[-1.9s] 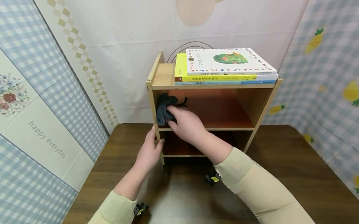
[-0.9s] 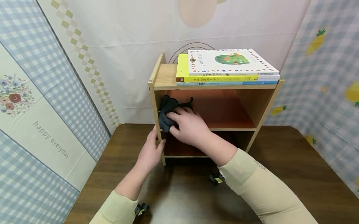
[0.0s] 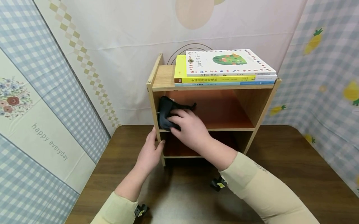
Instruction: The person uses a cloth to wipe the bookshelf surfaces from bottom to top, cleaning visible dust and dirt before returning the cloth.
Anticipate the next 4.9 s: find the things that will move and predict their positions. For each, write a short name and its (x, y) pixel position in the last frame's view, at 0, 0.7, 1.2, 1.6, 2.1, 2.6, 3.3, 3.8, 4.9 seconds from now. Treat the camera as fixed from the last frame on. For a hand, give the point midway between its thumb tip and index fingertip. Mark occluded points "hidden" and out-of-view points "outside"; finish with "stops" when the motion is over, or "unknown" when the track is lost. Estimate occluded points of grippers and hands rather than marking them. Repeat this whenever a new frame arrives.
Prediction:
dark gray cleaning cloth: (171, 112) (194, 111) (210, 114) (224, 118) (233, 122) (243, 126) (277, 114) (283, 99) (274, 95)
right hand: (171, 123) (193, 123) (209, 129) (224, 132) (233, 138) (243, 145) (269, 136) (275, 119) (261, 109)

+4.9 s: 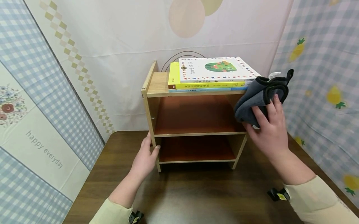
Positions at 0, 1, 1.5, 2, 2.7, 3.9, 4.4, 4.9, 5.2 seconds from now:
dark gray cleaning cloth: (263, 100) (257, 105) (251, 120) (247, 132) (260, 119) (262, 87) (261, 85) (260, 83) (256, 82)
right hand: (251, 113) (250, 116) (249, 130) (247, 140) (255, 126) (246, 100) (243, 100) (235, 100) (230, 100)

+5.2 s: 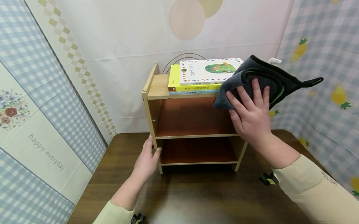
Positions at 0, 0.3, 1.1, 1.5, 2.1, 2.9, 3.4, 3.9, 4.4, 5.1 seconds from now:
dark gray cleaning cloth: (256, 83) (250, 84) (241, 84) (236, 84) (241, 84) (280, 76) (241, 85) (236, 86) (253, 80) (298, 68)

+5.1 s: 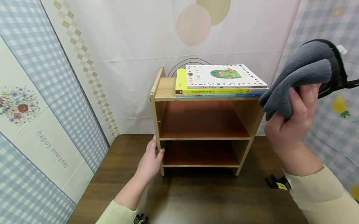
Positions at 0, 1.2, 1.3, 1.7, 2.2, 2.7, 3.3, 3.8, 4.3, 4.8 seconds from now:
dark gray cleaning cloth: (303, 75) (249, 87) (248, 88) (242, 89) (271, 76) (234, 96) (226, 97) (212, 96) (201, 91) (195, 91)
right hand: (288, 97) (230, 101) (228, 102) (224, 102) (250, 90) (219, 109) (206, 112) (193, 112) (185, 108) (183, 104)

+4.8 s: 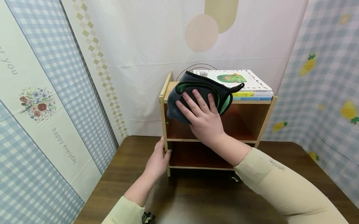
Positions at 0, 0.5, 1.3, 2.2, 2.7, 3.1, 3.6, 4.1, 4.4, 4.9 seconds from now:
dark gray cleaning cloth: (199, 98) (189, 99) (173, 108) (174, 129) (175, 133) (175, 133) (175, 134) (172, 134) (172, 133) (180, 132)
left hand: (169, 140) (169, 140) (164, 144) (164, 148) (164, 145) stops
right hand: (187, 109) (176, 110) (161, 122) (166, 142) (172, 140) (169, 138) (171, 139) (172, 137) (176, 137) (182, 138)

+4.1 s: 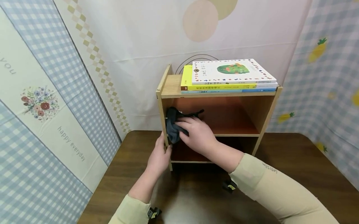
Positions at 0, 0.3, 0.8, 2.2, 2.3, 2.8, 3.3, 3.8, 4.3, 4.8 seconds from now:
dark gray cleaning cloth: (178, 124) (179, 123) (186, 121) (165, 115) (165, 107) (172, 74) (172, 76) (174, 81) stops
right hand: (179, 127) (182, 126) (189, 126) (169, 129) (169, 122) (171, 84) (169, 80) (170, 94) stops

